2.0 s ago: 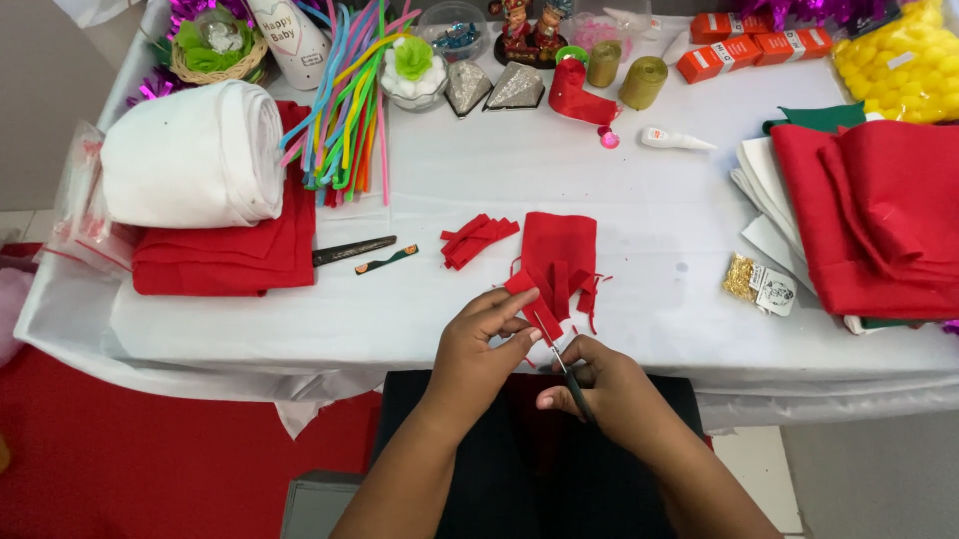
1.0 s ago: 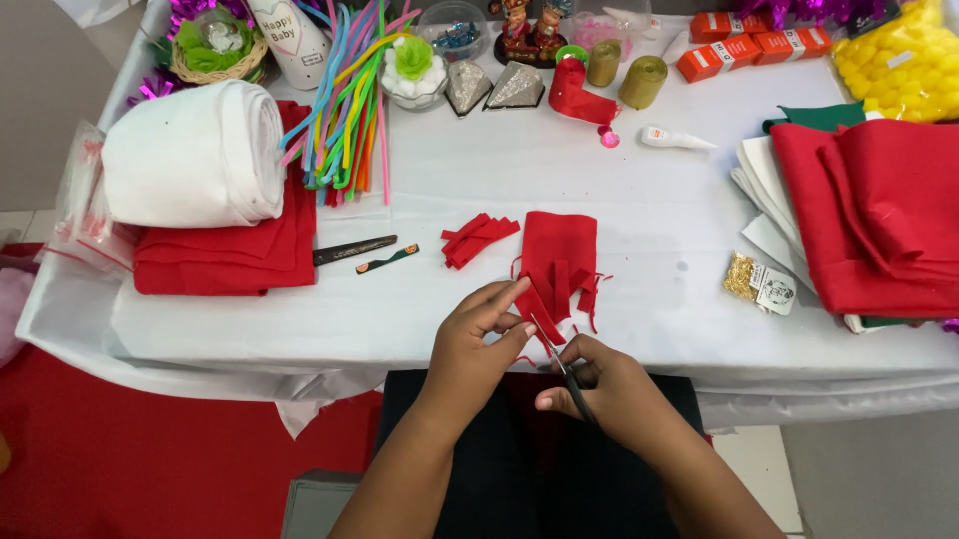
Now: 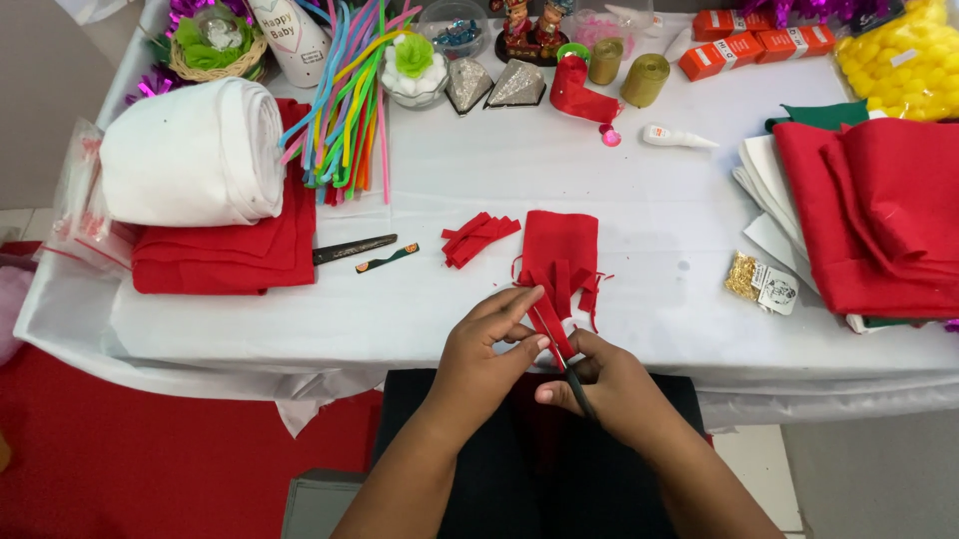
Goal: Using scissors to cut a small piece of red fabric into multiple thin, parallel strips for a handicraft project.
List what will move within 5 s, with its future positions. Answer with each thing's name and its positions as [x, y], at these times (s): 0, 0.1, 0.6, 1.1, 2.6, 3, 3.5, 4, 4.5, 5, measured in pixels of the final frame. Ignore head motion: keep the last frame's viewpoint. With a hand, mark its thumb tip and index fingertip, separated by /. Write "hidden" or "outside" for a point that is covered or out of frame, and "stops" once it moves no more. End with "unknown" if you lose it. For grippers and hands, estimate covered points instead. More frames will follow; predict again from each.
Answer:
black-handled scissors: [569, 373] [570, 373] [571, 376] [566, 380] [640, 329] [639, 305] [644, 319] [661, 328] [671, 323] [665, 313]
red felt strip: [548, 322] [549, 322] [550, 331] [551, 338] [500, 274] [507, 286] [497, 294] [493, 275] [499, 276] [503, 287]
left hand: [543, 342]/[542, 288] [544, 341]/[543, 289] [529, 325]/[537, 291] [528, 332]/[547, 312] [481, 280]/[492, 251] [488, 290]/[494, 264] [477, 299]/[478, 264] [486, 303]/[468, 257] [494, 288]/[495, 264] [494, 297]/[504, 280]
right hand: [536, 391]/[546, 361] [536, 393]/[547, 363] [535, 403]/[575, 378] [532, 403]/[567, 382] [602, 337]/[622, 314] [602, 310]/[612, 305] [592, 341]/[624, 297] [603, 359]/[639, 291] [608, 352]/[647, 279] [630, 321]/[653, 275]

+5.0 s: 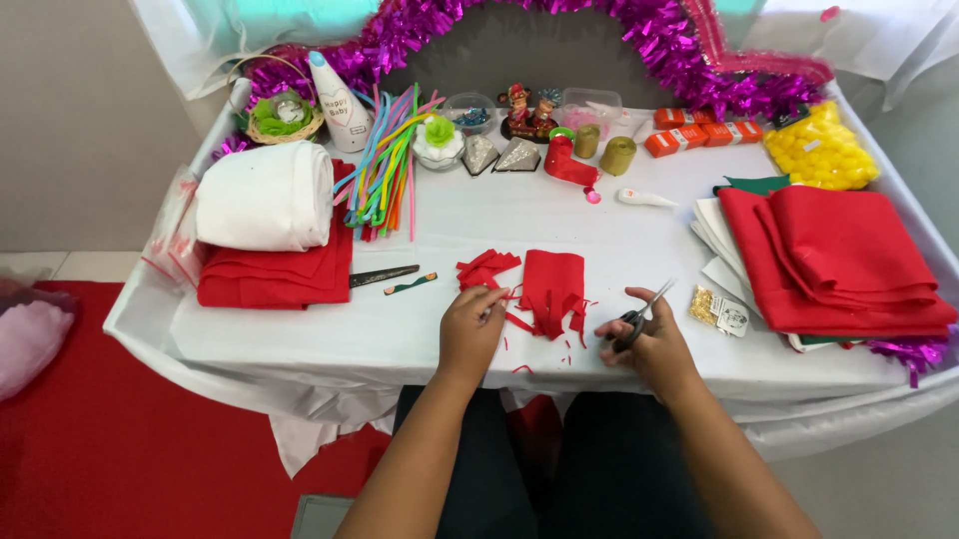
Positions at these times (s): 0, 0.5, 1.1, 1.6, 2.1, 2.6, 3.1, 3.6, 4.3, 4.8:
black-handled scissors: [637, 320] [603, 330] [572, 367] [567, 388] [566, 387] [565, 385] [563, 384] [576, 369] [604, 333] [616, 332]
red felt strip: [506, 295] [528, 307] [551, 332] [554, 345] [554, 347] [555, 347] [555, 346] [552, 347] [557, 371] [552, 341]
left hand: [499, 303]/[507, 289] [528, 317]/[523, 286] [547, 334]/[549, 305] [550, 343]/[550, 314] [551, 347]/[549, 317] [551, 348]/[551, 319] [551, 349]/[551, 319] [547, 345]/[543, 315] [553, 371]/[548, 307] [529, 334]/[524, 301]
right hand: [609, 326]/[627, 292] [591, 339]/[591, 309] [562, 379]/[564, 359] [554, 388]/[554, 367] [551, 388]/[554, 367] [550, 385]/[553, 366] [550, 384]/[553, 363] [565, 378]/[568, 359] [563, 349]/[595, 315] [576, 351]/[608, 319]

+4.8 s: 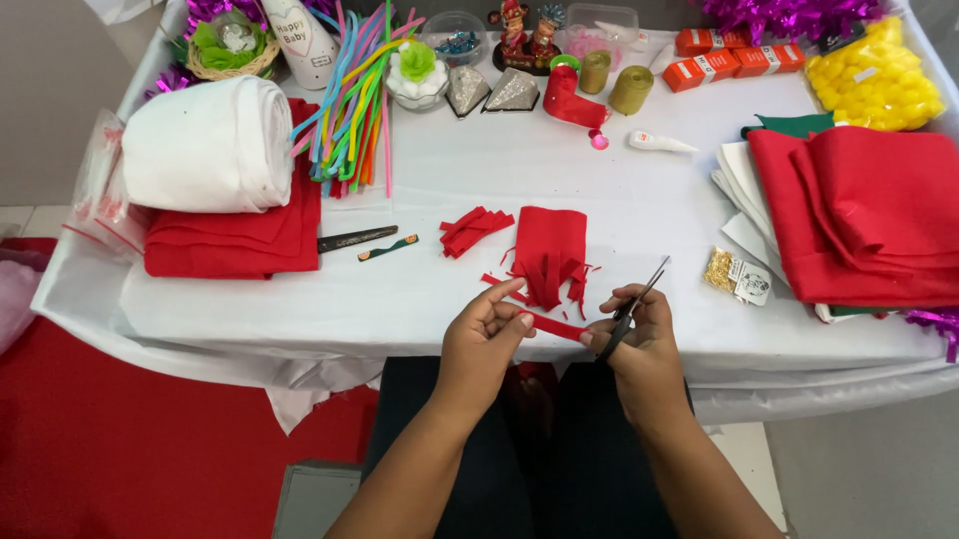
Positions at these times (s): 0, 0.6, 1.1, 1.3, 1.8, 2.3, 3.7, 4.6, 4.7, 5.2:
black-handled scissors: [628, 314] [630, 330] [618, 334] [623, 317] [607, 332] [578, 343] [551, 353] [566, 349] [566, 352] [620, 326]
red felt strip: [553, 325] [562, 312] [549, 301] [561, 337] [542, 321] [534, 301] [530, 292] [536, 300] [531, 300] [551, 301]
left hand: [526, 319]/[521, 279] [550, 324]/[545, 283] [540, 328]/[540, 281] [553, 345]/[554, 288] [541, 317]/[523, 283] [534, 317]/[534, 291] [530, 308]/[534, 276] [527, 305]/[540, 286] [526, 298]/[536, 286] [549, 324]/[535, 270]
right hand: [580, 335]/[619, 298] [588, 335]/[628, 311] [578, 343]/[615, 317] [580, 332]/[616, 302] [570, 349]/[602, 317] [548, 353]/[563, 318] [531, 372]/[535, 346] [552, 355]/[543, 354] [571, 341]/[541, 354] [575, 336]/[600, 308]

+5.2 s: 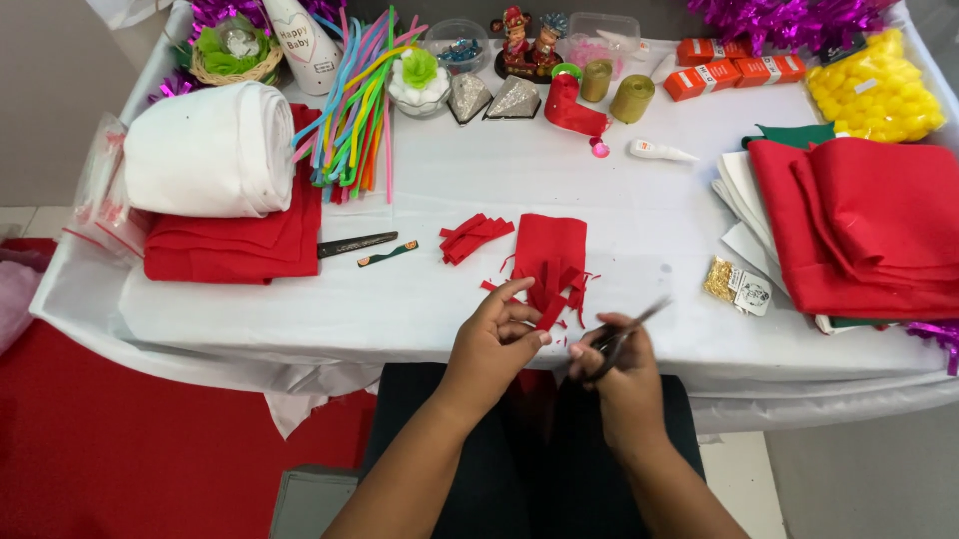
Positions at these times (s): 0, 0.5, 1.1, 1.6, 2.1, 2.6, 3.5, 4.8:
black-handled scissors: [619, 338] [617, 326] [618, 333] [570, 358] [550, 377] [550, 374] [598, 344] [622, 350]
red felt strip: [550, 313] [543, 331] [550, 318] [511, 296] [514, 300] [516, 300] [515, 305] [459, 222]
left hand: [548, 337]/[534, 281] [538, 331]/[533, 287] [536, 325]/[543, 291] [529, 319]/[530, 291] [523, 330]/[527, 286] [524, 331]/[527, 286] [516, 335]/[482, 249] [434, 225]/[427, 204]
right hand: [574, 348]/[599, 320] [571, 342]/[609, 304] [572, 336]/[616, 312] [541, 370]/[549, 342] [524, 398]/[531, 379] [524, 396]/[532, 378] [564, 354]/[569, 343] [595, 352]/[591, 346]

